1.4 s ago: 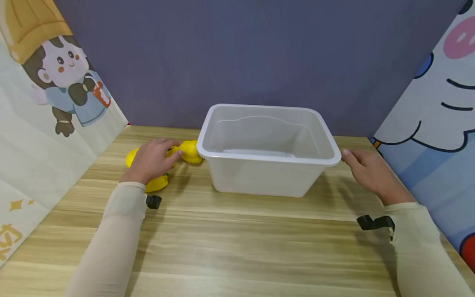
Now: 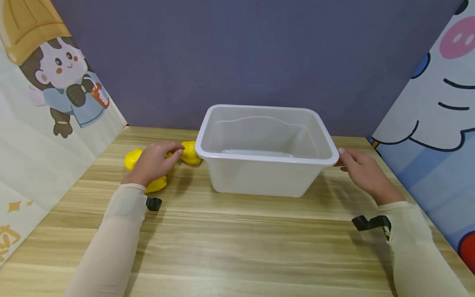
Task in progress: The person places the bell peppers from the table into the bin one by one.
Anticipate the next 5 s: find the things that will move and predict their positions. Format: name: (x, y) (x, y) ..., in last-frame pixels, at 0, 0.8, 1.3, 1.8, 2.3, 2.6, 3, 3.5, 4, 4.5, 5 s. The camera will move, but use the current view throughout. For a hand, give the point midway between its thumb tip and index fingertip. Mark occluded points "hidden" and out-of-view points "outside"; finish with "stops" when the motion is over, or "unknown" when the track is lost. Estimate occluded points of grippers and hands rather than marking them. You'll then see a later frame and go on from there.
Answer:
left hand: (183, 151) (185, 152) (181, 148) (174, 146) (167, 148) (165, 151) (158, 157) (147, 160) (144, 166) (148, 172) (151, 176)
right hand: (341, 152) (338, 148) (337, 145) (335, 146) (333, 147) stops

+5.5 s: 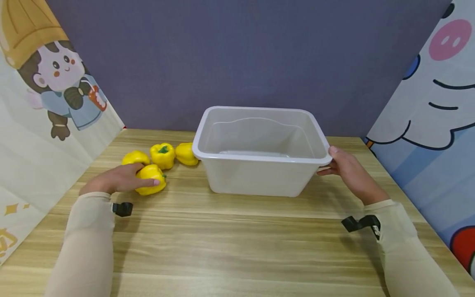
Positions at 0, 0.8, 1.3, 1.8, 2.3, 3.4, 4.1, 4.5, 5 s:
yellow bell pepper: (150, 180) (157, 178) (159, 177) (159, 177) (159, 175) (164, 164) (163, 160) (162, 158) (159, 156)
left hand: (151, 175) (158, 175) (160, 178) (159, 177) (159, 173) (163, 163) (162, 156) (161, 155) (157, 154)

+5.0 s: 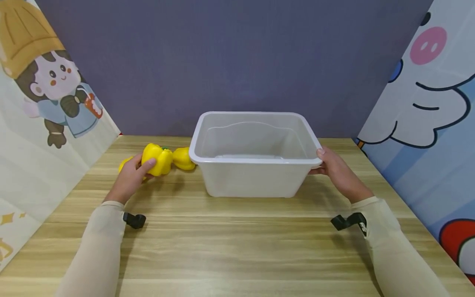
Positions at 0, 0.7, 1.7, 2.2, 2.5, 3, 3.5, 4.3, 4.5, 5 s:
yellow bell pepper: (157, 160) (158, 158) (159, 149) (162, 147) (164, 147) (165, 143) (163, 139) (166, 132) (168, 130) (178, 126)
left hand: (154, 158) (157, 156) (159, 149) (162, 147) (164, 146) (165, 142) (164, 138) (166, 130) (168, 128) (178, 124)

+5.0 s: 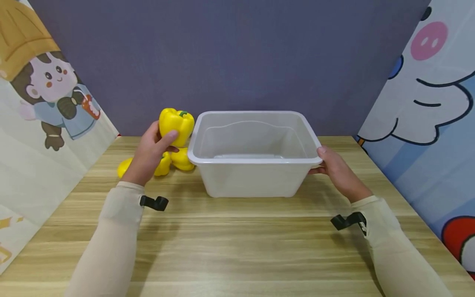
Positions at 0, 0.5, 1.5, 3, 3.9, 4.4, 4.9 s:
yellow bell pepper: (176, 127) (183, 125) (205, 121) (225, 113) (235, 116) (241, 116) (250, 116)
left hand: (176, 124) (182, 123) (204, 122) (228, 115) (238, 119) (243, 119) (254, 119)

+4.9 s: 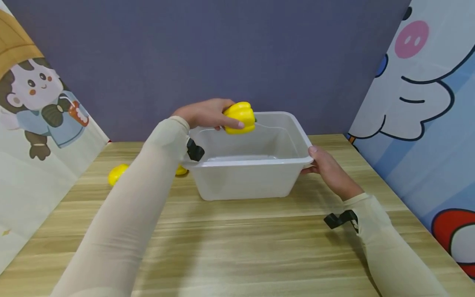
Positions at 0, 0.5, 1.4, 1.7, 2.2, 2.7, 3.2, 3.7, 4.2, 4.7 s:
yellow bell pepper: (239, 118) (252, 120) (254, 125) (249, 127) (245, 130) (244, 135) (241, 140) (241, 143) (237, 146) (236, 144)
left hand: (243, 121) (254, 123) (256, 129) (253, 130) (249, 134) (246, 139) (244, 143) (243, 145) stops

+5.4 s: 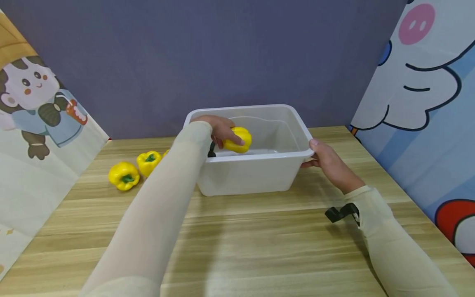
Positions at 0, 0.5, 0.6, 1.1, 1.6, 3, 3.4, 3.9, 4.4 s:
yellow bell pepper: (237, 139) (236, 139) (236, 138) (248, 147) hidden hidden hidden hidden hidden
left hand: (240, 140) (239, 141) (239, 140) (243, 136) (244, 131) (240, 99) (241, 93) (243, 96) (236, 101)

